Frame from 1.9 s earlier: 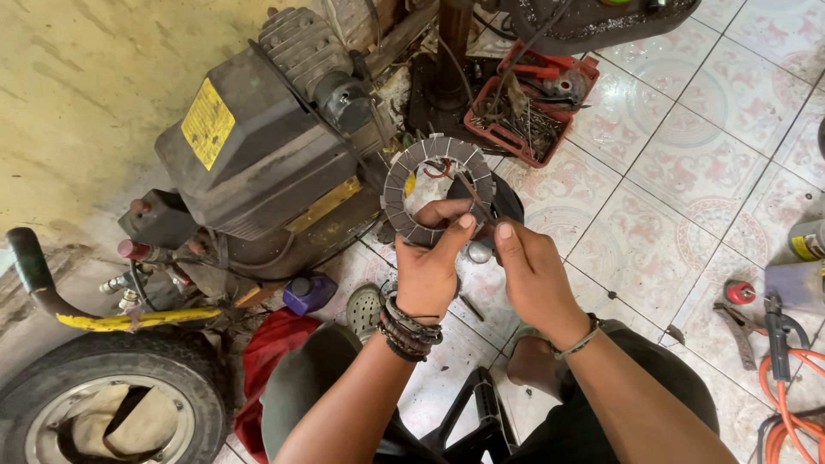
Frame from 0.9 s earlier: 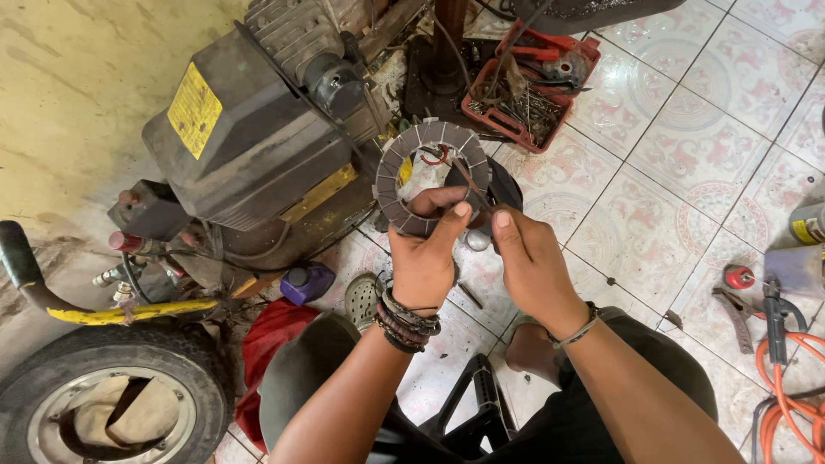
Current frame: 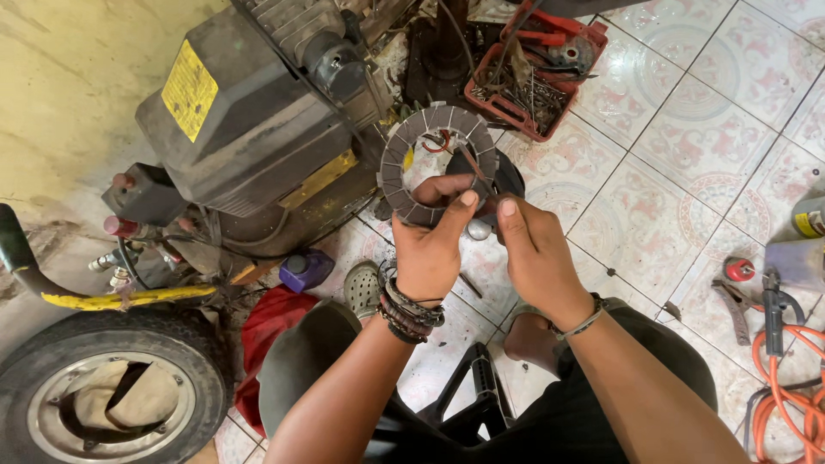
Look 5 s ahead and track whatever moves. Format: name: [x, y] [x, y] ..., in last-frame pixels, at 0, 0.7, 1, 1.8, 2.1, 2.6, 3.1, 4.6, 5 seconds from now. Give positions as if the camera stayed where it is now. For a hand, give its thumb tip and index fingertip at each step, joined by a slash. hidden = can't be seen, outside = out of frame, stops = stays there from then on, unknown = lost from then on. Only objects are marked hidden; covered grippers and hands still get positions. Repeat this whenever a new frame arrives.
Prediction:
ring-shaped clutch friction plate: [438, 165] [443, 167] [438, 165] [453, 174] [449, 174] [441, 168] [447, 173] [455, 177] [457, 180]
left hand: [474, 192]/[473, 179] [477, 194]/[477, 180] [471, 192]/[473, 179] [485, 197]/[485, 186] [483, 196]/[483, 185] [478, 195]/[478, 184] [479, 196]/[480, 184] [485, 203]/[489, 192] [486, 205]/[486, 194]

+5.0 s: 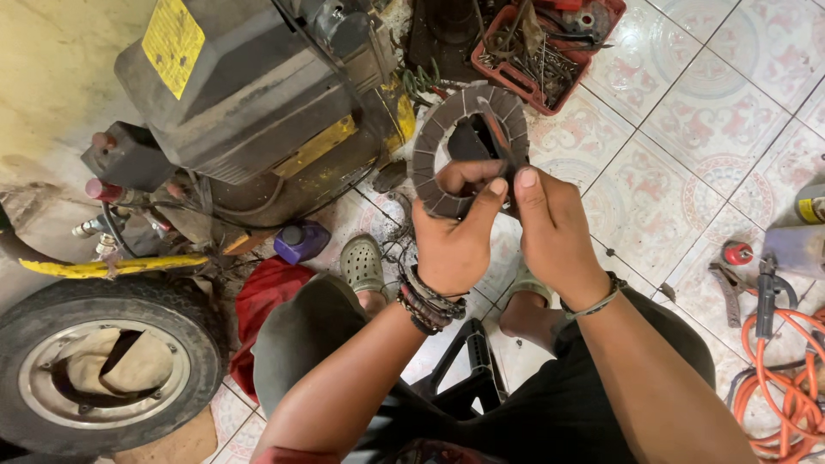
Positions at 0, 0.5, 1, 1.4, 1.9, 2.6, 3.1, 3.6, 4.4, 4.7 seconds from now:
ring-shaped clutch friction plate: [469, 150] [455, 144] [462, 147] [444, 142] [452, 143] [460, 150] [442, 145] [455, 154] [443, 147] [454, 152]
thin flat metal file: [504, 147] [498, 150] [499, 147] [492, 152] [495, 148] [497, 145] [489, 154] stops
left hand: [500, 178]/[501, 167] [493, 174]/[497, 162] [493, 174]/[495, 161] [486, 170]/[490, 158] [489, 171]/[491, 162] [492, 174]/[492, 163] [478, 173]/[480, 164] [489, 178]/[489, 167] [484, 174]/[484, 163] [491, 176]/[490, 167]

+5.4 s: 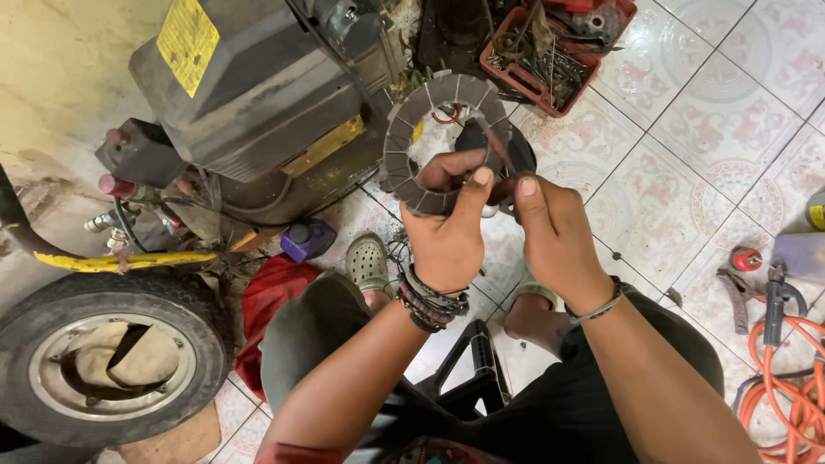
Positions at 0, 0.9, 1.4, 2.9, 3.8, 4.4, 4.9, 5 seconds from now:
ring-shaped clutch friction plate: [446, 143] [431, 132] [459, 147] [441, 141] [459, 150] [427, 133] [459, 152] [444, 146]
left hand: [482, 173]/[483, 161] [472, 163]/[474, 150] [493, 176]/[491, 165] [478, 169]/[481, 160] [498, 182]/[497, 176] [465, 161]/[464, 157] [492, 178]/[495, 173] [479, 169]/[483, 163]
right hand: [532, 170]/[502, 213] [526, 175]/[492, 213] [530, 171]/[517, 222] [519, 171]/[509, 230] [523, 173]/[514, 227] [514, 171]/[516, 236] stops

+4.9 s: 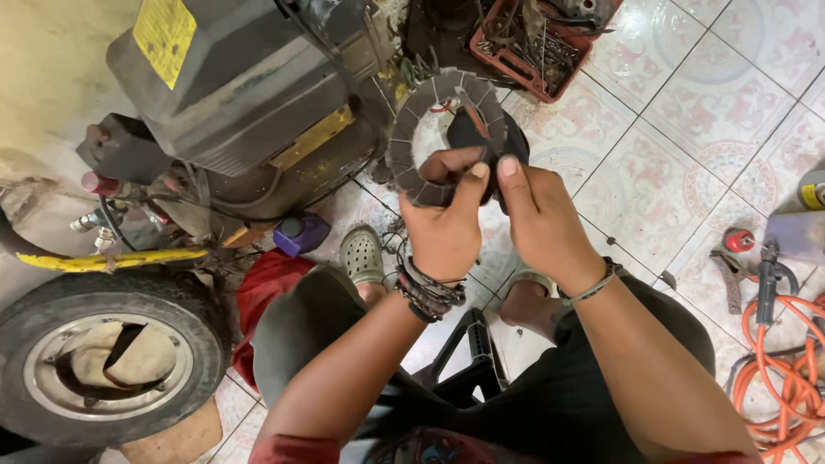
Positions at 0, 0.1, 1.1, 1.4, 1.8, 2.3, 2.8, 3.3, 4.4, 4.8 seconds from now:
ring-shaped clutch friction plate: [447, 138] [432, 132] [435, 132] [453, 139] [419, 121] [440, 130] [355, 85] [450, 122] [426, 109] [433, 111]
thin flat metal file: [485, 134] [481, 139] [480, 139] [485, 133] [477, 144] [482, 133] [491, 139] [509, 140] [489, 136] [485, 137]
left hand: [482, 164]/[484, 159] [468, 155]/[471, 149] [472, 159]/[476, 152] [488, 169]/[491, 160] [467, 155]/[470, 148] [479, 163]/[483, 157] [401, 122]/[405, 112] [470, 155]/[473, 143] [463, 141]/[463, 131] [467, 144]/[470, 134]
right hand: [510, 157]/[507, 218] [504, 158]/[503, 222] [505, 160]/[505, 223] [513, 155]/[508, 217] [503, 155]/[502, 224] [504, 154]/[501, 221] [522, 161]/[491, 203] [544, 165]/[505, 189] [513, 157]/[480, 196] [508, 155]/[482, 199]

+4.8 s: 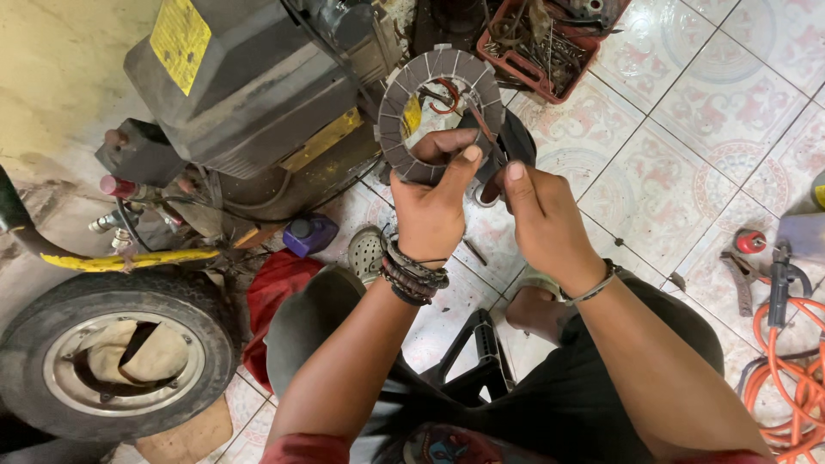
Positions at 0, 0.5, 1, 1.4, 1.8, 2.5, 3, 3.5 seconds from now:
ring-shaped clutch friction plate: [440, 115] [451, 129] [374, 105] [405, 99] [433, 102] [417, 102] [413, 105] [423, 113]
thin flat metal file: [491, 139] [492, 136] [477, 158] [508, 143] [505, 146] [501, 147] [496, 149] [492, 143]
left hand: [474, 147]/[477, 137] [489, 162]/[492, 152] [418, 129]/[421, 122] [445, 138]/[445, 127] [467, 146]/[467, 133] [453, 140]/[456, 133] [457, 137]/[454, 127] [470, 138]/[467, 127]
right hand: [514, 158]/[488, 200] [515, 158]/[505, 216] [503, 168]/[507, 225] [536, 156]/[506, 196] [538, 150]/[518, 197] [533, 152]/[532, 206] [523, 164]/[495, 204] [516, 157]/[497, 209]

